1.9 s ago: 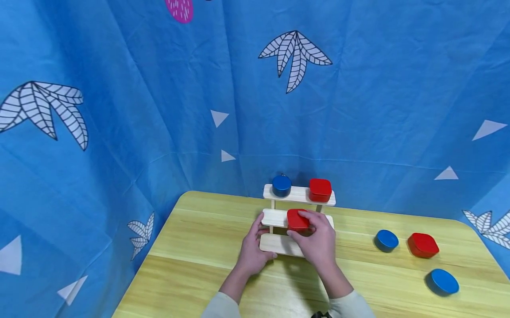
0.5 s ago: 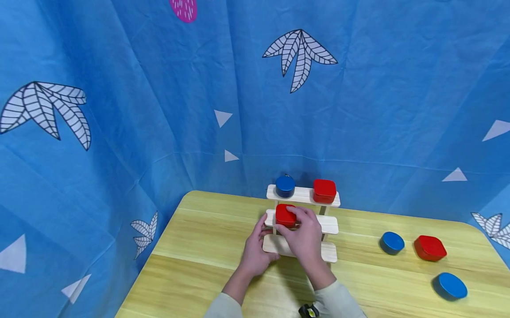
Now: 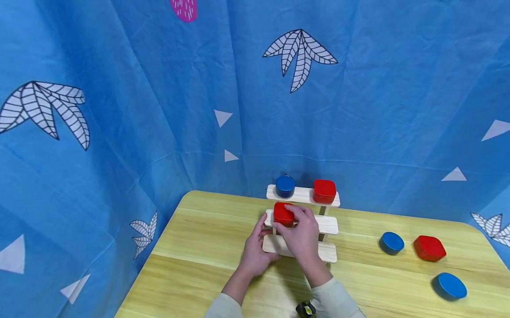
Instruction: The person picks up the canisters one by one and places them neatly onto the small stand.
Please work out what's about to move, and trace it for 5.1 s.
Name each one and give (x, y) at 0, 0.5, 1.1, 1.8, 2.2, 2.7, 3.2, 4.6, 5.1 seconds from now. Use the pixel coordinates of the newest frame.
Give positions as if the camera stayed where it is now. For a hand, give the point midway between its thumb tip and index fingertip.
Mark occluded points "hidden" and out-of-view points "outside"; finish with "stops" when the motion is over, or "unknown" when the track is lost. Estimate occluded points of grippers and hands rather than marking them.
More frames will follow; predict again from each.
right hand: (281, 213) (282, 213) (291, 219) (314, 226) (321, 226) (333, 227) (345, 229) (368, 236) (376, 238)

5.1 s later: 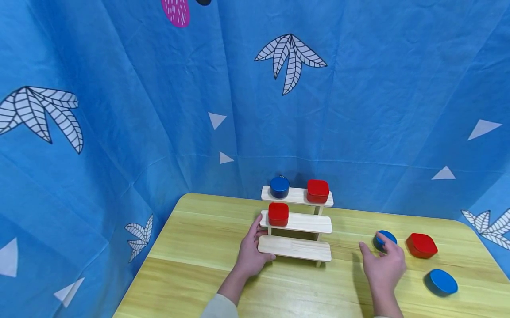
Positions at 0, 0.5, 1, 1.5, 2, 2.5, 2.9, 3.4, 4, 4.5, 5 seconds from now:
blue round canister: (385, 240) (385, 240) (384, 241) (383, 240) (384, 239) (379, 238) (376, 237) (374, 233) (371, 229) (365, 228) (355, 225)
right hand: (369, 237) (375, 237) (379, 237) (380, 236) (380, 236) (375, 234) (372, 233) (371, 229) (368, 226) (361, 225) (352, 223)

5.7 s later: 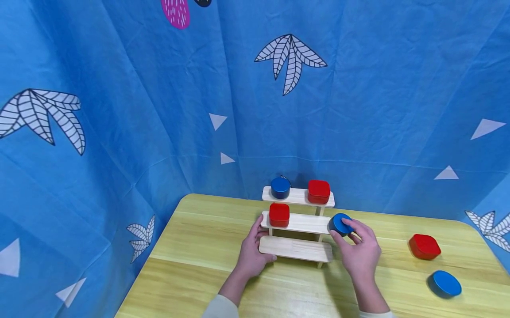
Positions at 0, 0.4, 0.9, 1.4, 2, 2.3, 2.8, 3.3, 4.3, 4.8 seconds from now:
blue round canister: (341, 224) (334, 223) (329, 222) (324, 221) (320, 221) stops
right hand: (338, 224) (331, 224) (326, 223) (322, 221) (317, 221) (316, 221) (315, 221) (319, 222) (339, 228) (353, 230)

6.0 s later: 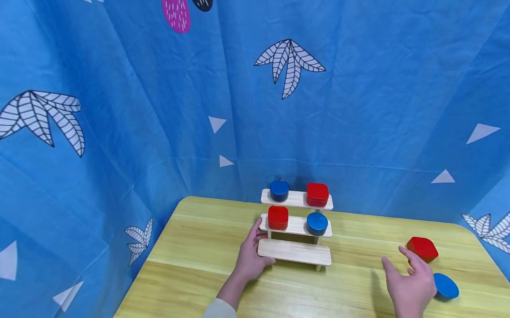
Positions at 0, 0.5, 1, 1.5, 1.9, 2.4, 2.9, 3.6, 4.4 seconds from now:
blue round canister: (445, 287) (445, 287) (445, 287) (445, 287) (443, 287) (444, 287) (444, 287) (440, 285) (428, 281)
right hand: (393, 250) (405, 257) (419, 263) (428, 273) (438, 282) (441, 283) (441, 282) (441, 279) (424, 275)

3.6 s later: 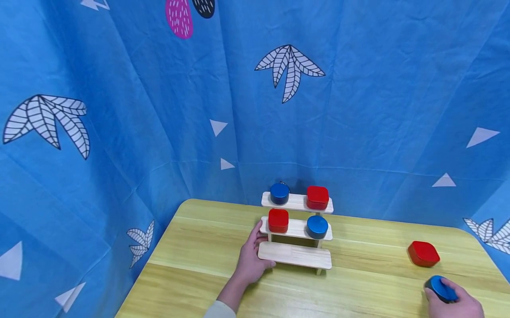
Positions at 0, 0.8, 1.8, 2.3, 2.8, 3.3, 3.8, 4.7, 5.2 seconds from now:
blue round canister: (441, 289) (429, 285) (410, 281) (394, 277) (378, 276) (360, 269) (346, 266) (321, 258) (310, 256)
right hand: (443, 283) (426, 279) (407, 276) (393, 274) (374, 274) (357, 269) (343, 265) (319, 259) (308, 256)

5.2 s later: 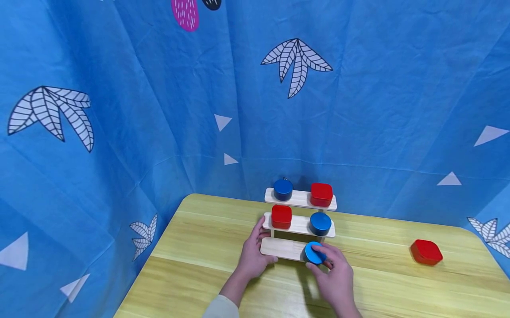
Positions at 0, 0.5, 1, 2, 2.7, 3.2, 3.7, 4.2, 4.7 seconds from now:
blue round canister: (315, 254) (306, 251) (299, 250) (285, 245) (281, 243) stops
right hand: (310, 253) (302, 252) (295, 249) (282, 245) (278, 244) (276, 243) (277, 244) (286, 248) (298, 251)

